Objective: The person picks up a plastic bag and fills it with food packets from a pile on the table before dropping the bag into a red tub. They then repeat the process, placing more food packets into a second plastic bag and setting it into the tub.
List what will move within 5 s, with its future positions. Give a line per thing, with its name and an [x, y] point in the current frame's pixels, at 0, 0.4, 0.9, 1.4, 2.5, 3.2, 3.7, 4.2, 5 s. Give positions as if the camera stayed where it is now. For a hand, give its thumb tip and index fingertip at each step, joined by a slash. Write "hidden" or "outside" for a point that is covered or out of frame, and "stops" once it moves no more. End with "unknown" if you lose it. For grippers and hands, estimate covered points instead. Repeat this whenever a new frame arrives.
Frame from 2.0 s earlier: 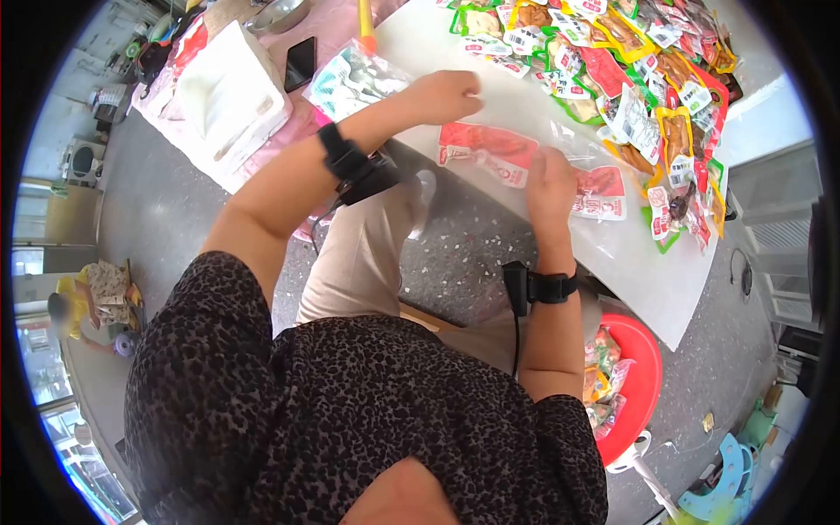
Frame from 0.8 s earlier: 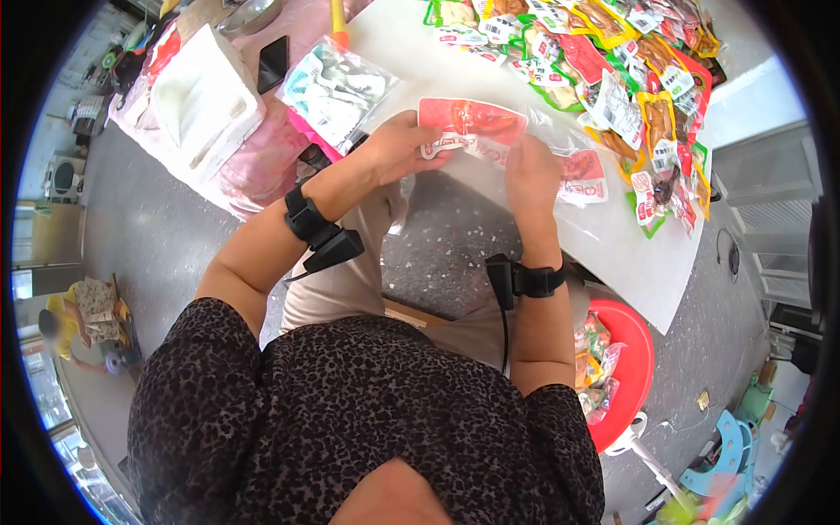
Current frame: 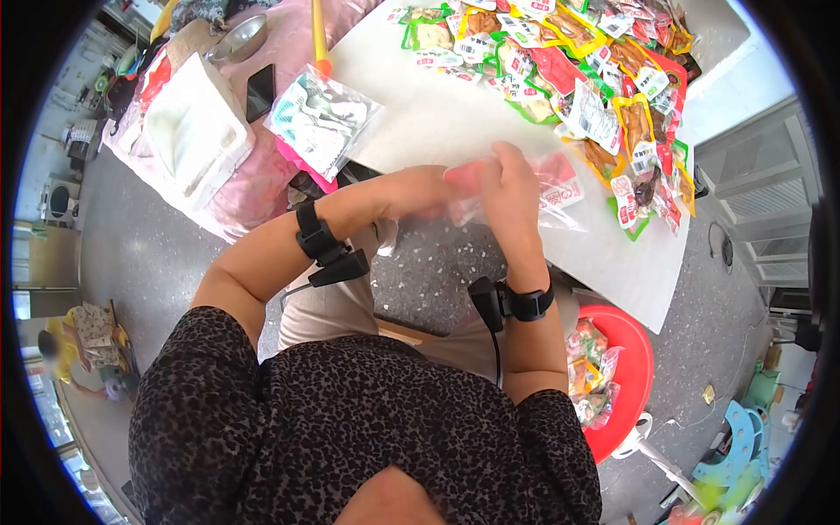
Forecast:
clear plastic bag: [532, 188] [523, 186] [516, 177] [517, 172] [509, 174] [510, 174] [514, 171] [504, 173] [492, 190]
red food packet: [479, 184] [496, 166] [530, 167] [528, 162] [526, 164] [526, 161] [526, 161] [523, 166] hidden
red food packet: [556, 71] [556, 71] [556, 71] [556, 71] [459, 76] [425, 140] [425, 154] [401, 164] [487, 182]
left hand: [470, 187]/[463, 201] [464, 172]/[465, 184] [478, 179]/[480, 177] [515, 72]/[524, 64] [444, 54]/[439, 62] [404, 147]/[396, 115] [399, 187]/[405, 144] [368, 204]/[376, 162] [446, 225]/[454, 188]
right hand: [493, 160]/[497, 149] [477, 166]/[478, 157] [485, 164]/[485, 158] [475, 172]/[478, 163] [476, 173]/[478, 165] [476, 171]/[478, 164] [483, 164]/[485, 157] [475, 163]/[478, 154] [456, 168]/[459, 162]

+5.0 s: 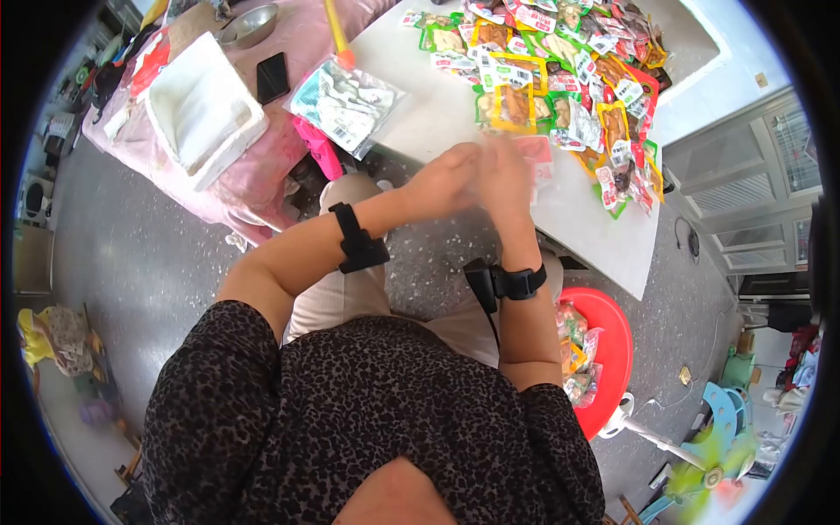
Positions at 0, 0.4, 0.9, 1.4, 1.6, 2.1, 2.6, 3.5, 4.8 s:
clear plastic bag: [517, 168] [511, 173] [507, 173] [505, 183] [497, 198] [497, 210] [470, 271] [575, 389] hidden
red food packet: [509, 163] [508, 165] [515, 170] [496, 193] [492, 217] [487, 225] [450, 277] [566, 392] hidden
left hand: [477, 197]/[487, 165] [460, 190]/[462, 175] [462, 174]/[458, 152] [499, 157]/[502, 160] [498, 167]/[502, 170] [485, 165]/[488, 151] [458, 251]/[458, 249] [397, 252]/[397, 250] [390, 246]/[392, 240]
right hand: [489, 149]/[490, 145] [483, 153]/[484, 147] [505, 152]/[505, 147] [510, 160]/[515, 144] [497, 181]/[513, 153] [524, 212]/[530, 170] [502, 292]/[499, 280] [595, 396]/[594, 397] [546, 284]/[551, 277]

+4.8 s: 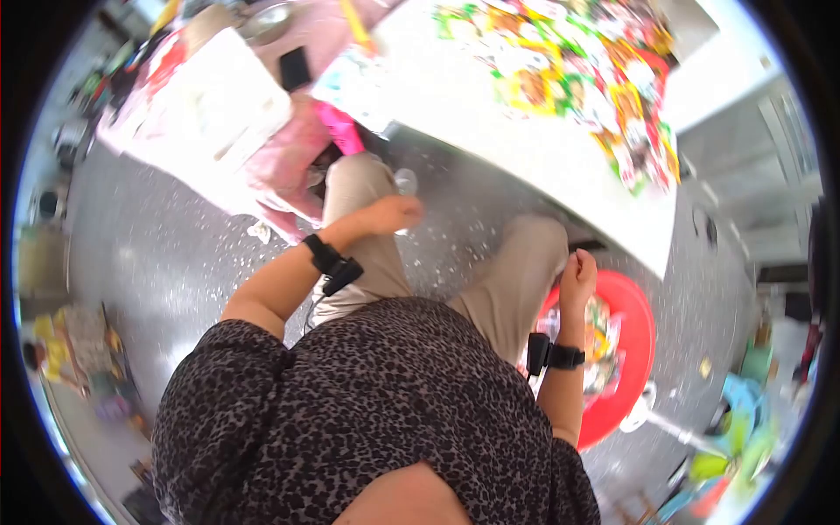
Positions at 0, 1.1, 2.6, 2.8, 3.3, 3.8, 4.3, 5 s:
clear plastic bag: hidden [218, 105] [450, 208] [460, 209] [500, 206] [606, 155] [548, 108] [553, 113]
left hand: [418, 223]/[419, 217] [228, 118]/[229, 120] [459, 210]/[448, 213] [473, 203]/[464, 201] [503, 188]/[508, 179] [581, 158]/[581, 152] [517, 104]/[515, 96] [532, 75]/[532, 48]
right hand: [572, 258]/[576, 251] [533, 228]/[536, 221] [486, 203]/[480, 207] [491, 196]/[485, 198] [536, 199]/[534, 195] [608, 162]/[612, 155] [549, 125]/[552, 127] [557, 126]/[558, 127]

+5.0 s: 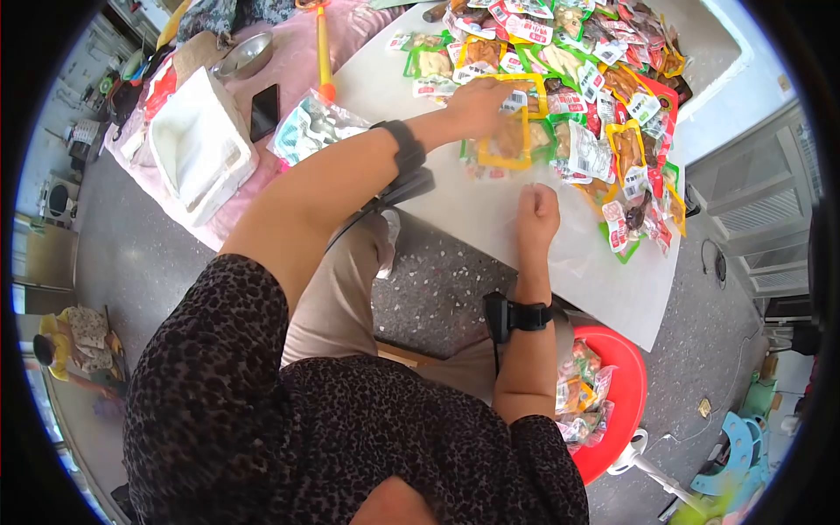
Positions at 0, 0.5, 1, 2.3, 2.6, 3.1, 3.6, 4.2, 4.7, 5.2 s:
clear plastic bag: [525, 171] [526, 174] [524, 180] [513, 185] [514, 195] [515, 199] [533, 225] [524, 214] [503, 207] [513, 242]
yellow food packet: [505, 135] [503, 147] [500, 163] [484, 189] [489, 206] [490, 204] [502, 211] [500, 197] [483, 199] [481, 216]
left hand: [504, 120]/[507, 85] [509, 133]/[508, 94] [491, 134]/[484, 133] [454, 169]/[449, 172] [469, 201]/[463, 201] [467, 195]/[469, 194] [486, 207]/[493, 199] [475, 207]/[482, 194] [467, 230]/[482, 212] [446, 224]/[458, 214]
right hand: [528, 188]/[531, 188] [529, 189]/[533, 190] [528, 190]/[532, 189] [520, 186]/[522, 187] [510, 187]/[511, 187] [499, 191]/[506, 183] [504, 195]/[508, 184] [485, 204]/[491, 199] [462, 211]/[469, 209] [462, 224]/[469, 221]

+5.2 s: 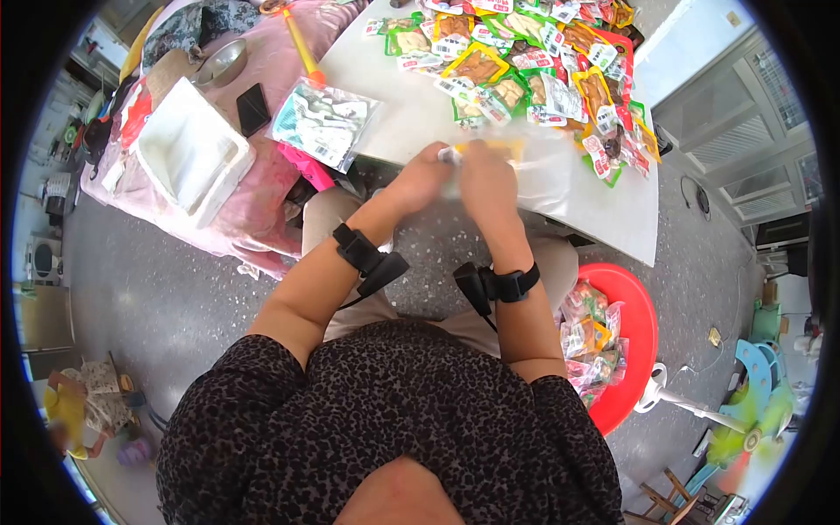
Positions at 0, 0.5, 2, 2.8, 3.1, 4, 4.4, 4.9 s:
clear plastic bag: [517, 171] [511, 167] [524, 157] [527, 159] [526, 160] [528, 167] [531, 162] [536, 166]
yellow food packet: [483, 157] [484, 160] [544, 168] [545, 167] [544, 168] [548, 165] [558, 168] [560, 181]
yellow food packet: [471, 70] [471, 70] [471, 70] [452, 83] [448, 84] [468, 152] [528, 161] [548, 167]
left hand: [455, 167]/[462, 159] [461, 171]/[475, 159] [450, 85]/[446, 82] [432, 81]/[437, 76] [416, 78]/[421, 73] [450, 136]/[455, 130] [494, 141]/[504, 143] [517, 171]/[512, 178]
right hand: [470, 162]/[476, 159] [442, 164]/[449, 161] [505, 130]/[510, 122] [497, 135]/[503, 127] [497, 136]/[502, 128] [494, 138]/[499, 128] [496, 138]/[499, 129] [505, 137]/[508, 129]

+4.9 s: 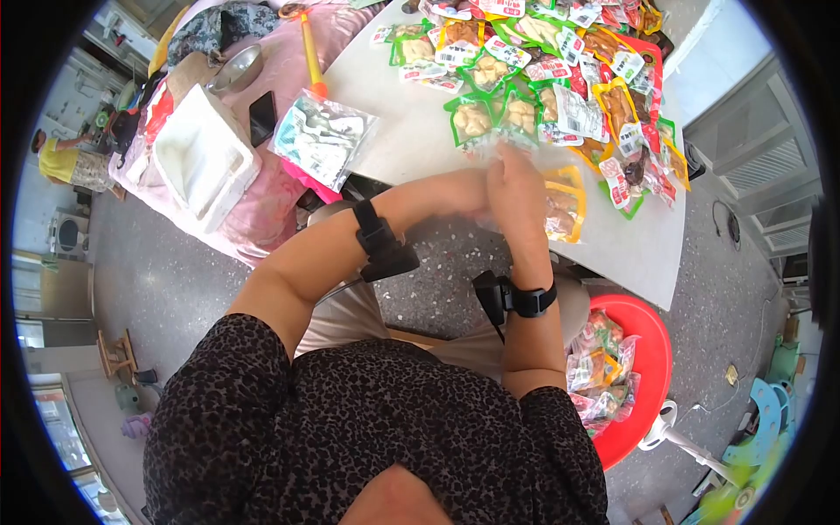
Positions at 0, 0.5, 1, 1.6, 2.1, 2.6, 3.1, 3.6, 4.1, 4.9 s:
clear plastic bag: [533, 197] [531, 196] [532, 190] [530, 195] [525, 201] [529, 208] [518, 207] [523, 203] [512, 212] [489, 246]
yellow food packet: [549, 197] [551, 202] [551, 196] [552, 199] [551, 207] [551, 216] [545, 221] hidden hidden hidden
yellow food packet: [459, 42] [459, 42] [462, 39] [418, 85] [435, 176] [453, 198] [498, 199] [531, 197] [543, 222] [480, 273]
left hand: [511, 200]/[507, 208] [459, 109]/[462, 106] [446, 59]/[443, 52] [388, 82]/[403, 67] [413, 160]/[423, 147] [426, 188]/[443, 172] [466, 190]/[474, 181] [494, 190]/[500, 192] [474, 202]/[476, 197] [501, 192]/[505, 190]
right hand: [498, 162]/[503, 152] [482, 170]/[487, 166] [484, 170]/[488, 163] [490, 165]/[494, 155] [494, 169]/[499, 154] [484, 186]/[490, 178] [474, 196]/[478, 194] [482, 187]/[489, 183] [503, 181]/[503, 168] [499, 218]/[510, 198]

